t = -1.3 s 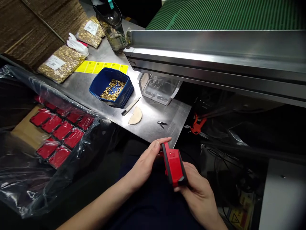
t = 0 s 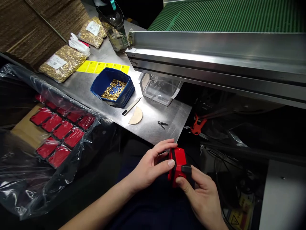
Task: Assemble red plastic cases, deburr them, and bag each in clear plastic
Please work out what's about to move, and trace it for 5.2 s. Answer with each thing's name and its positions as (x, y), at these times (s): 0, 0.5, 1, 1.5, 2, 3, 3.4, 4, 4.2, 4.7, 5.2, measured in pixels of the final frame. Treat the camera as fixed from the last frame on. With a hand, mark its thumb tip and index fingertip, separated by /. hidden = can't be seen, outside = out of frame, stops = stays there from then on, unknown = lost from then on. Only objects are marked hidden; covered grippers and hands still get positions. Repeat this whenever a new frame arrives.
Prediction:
red plastic case with black trim: (178, 166) (176, 168) (172, 169) (174, 173) (170, 173) (163, 189) (164, 188) (163, 190) (163, 190) (164, 189) (164, 188)
left hand: (176, 163)/(180, 148) (171, 150)/(176, 156) (174, 163)/(179, 161) (176, 186)/(181, 164) (174, 191)/(179, 157) (165, 207)/(175, 158) (167, 214)/(174, 158) (175, 224)/(182, 178) (175, 225)/(182, 177) (176, 222)/(182, 175) (174, 214)/(170, 154)
right hand: (176, 179)/(173, 175) (173, 173)/(169, 166) (172, 178)/(167, 171) (176, 176)/(169, 171) (168, 189)/(168, 190) (170, 187)/(164, 185) (173, 182)/(174, 199) (171, 200)/(178, 214) (169, 207)/(175, 215) (171, 197)/(175, 210) (174, 191)/(168, 188)

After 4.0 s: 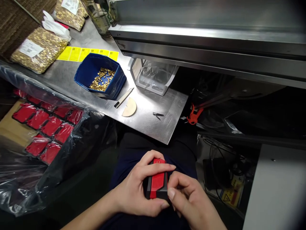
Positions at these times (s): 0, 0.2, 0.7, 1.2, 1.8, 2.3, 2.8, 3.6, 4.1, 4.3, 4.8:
red plastic case with black trim: (157, 181) (157, 181) (158, 179) (158, 178) (158, 178) (159, 176) (159, 175) (158, 176) (159, 175) (157, 174) (161, 156)
left hand: (169, 212)/(176, 168) (169, 213)/(176, 167) (170, 211)/(176, 165) (168, 204)/(164, 145) (166, 203)/(165, 144) (170, 203)/(165, 144) (170, 199)/(165, 145) (166, 189)/(170, 166) (169, 196)/(169, 156) (168, 193)/(169, 159) (156, 144)/(164, 140)
right hand: (165, 190)/(172, 202) (163, 197)/(170, 203) (165, 187)/(170, 199) (168, 181)/(162, 178) (166, 178)/(163, 179) (175, 174)/(179, 190) (171, 186)/(171, 194) (184, 161)/(181, 163) (163, 177)/(168, 187) (167, 187)/(170, 191) (162, 169)/(161, 171)

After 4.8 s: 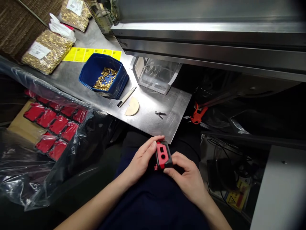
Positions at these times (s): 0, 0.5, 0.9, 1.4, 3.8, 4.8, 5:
red plastic case with black trim: (163, 155) (165, 154) (164, 157) (162, 153) (162, 139) (131, 166) (134, 164)
left hand: (158, 143)/(166, 139) (161, 147)/(165, 134) (164, 145)/(170, 141) (158, 133)/(166, 136) (144, 137)/(157, 121) (124, 144)/(138, 145) (127, 143)/(139, 145)
right hand: (164, 169)/(163, 171) (167, 159)/(165, 160) (164, 154)/(163, 156) (164, 160)/(161, 166) (170, 145)/(164, 142) (134, 118)/(132, 114) (130, 112)/(133, 112)

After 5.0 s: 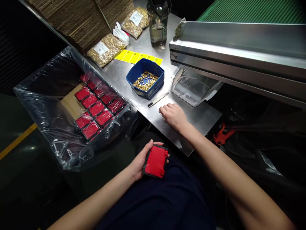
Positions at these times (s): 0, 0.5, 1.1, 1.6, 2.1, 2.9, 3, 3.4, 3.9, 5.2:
red plastic case with black trim: (156, 162) (155, 161) (158, 159) (163, 161) (160, 159) (158, 161) (158, 160) (157, 159) (158, 161) (159, 161)
beige half-round scraper: (165, 111) (166, 113) (187, 160) (177, 170) (170, 161) (164, 161) (169, 163) (166, 159) (164, 161) (168, 164)
left hand: (153, 141)/(163, 145) (152, 141)/(161, 146) (155, 139)/(164, 144) (164, 140)/(171, 147) (162, 140)/(168, 147) (159, 141)/(166, 147) (159, 142)/(166, 148) (159, 141)/(165, 148) (161, 142)/(166, 149) (160, 141)/(167, 150)
right hand: (161, 113)/(161, 114) (169, 114)/(166, 107) (184, 161)/(180, 144) (178, 175)/(177, 175) (172, 167)/(175, 170) (168, 167)/(171, 169) (169, 167)/(171, 169) (168, 166)/(170, 167) (168, 168)/(169, 168) (168, 167)/(172, 171)

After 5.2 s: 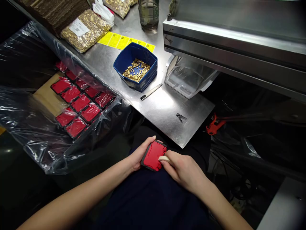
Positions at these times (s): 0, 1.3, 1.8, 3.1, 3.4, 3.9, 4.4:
beige half-round scraper: (164, 159) (163, 160) (189, 160) (160, 162) (161, 158) (158, 152) (157, 156)
left hand: (155, 136)/(162, 144) (157, 137)/(162, 145) (151, 138)/(160, 143) (153, 136)/(161, 144) (156, 136)/(162, 147) (162, 137)/(162, 150) (161, 137)/(161, 150)
right hand: (164, 162)/(168, 165) (161, 158)/(166, 164) (186, 153)/(185, 155) (161, 161)/(163, 163) (159, 158)/(163, 159) (161, 160)/(165, 161) (161, 160)/(167, 161)

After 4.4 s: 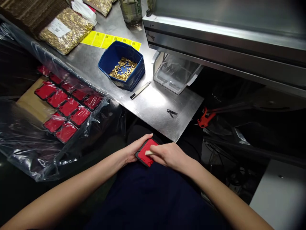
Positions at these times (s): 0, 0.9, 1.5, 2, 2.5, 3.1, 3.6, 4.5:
red plastic case with black trim: (147, 152) (146, 151) (120, 144) (117, 148) (122, 149) (130, 155) (122, 147) (133, 154)
beige half-round scraper: (150, 153) (146, 145) (153, 104) stops
orange air blow gun: (206, 119) (206, 119) (204, 116) (194, 138) (141, 154) (159, 152) (143, 170) (161, 148)
left hand: (153, 135)/(154, 147) (151, 131)/(152, 146) (117, 131)/(124, 128) (115, 137)/(117, 131) (123, 139)/(124, 132) (124, 168)/(137, 137) (128, 138)/(123, 134) (124, 165)/(142, 138)
right hand: (153, 156)/(159, 157) (152, 151)/(155, 150) (209, 121)/(202, 113) (198, 136)/(189, 131) (141, 162)/(149, 154) (156, 164)/(168, 160) (148, 179)/(155, 173) (160, 159)/(169, 155)

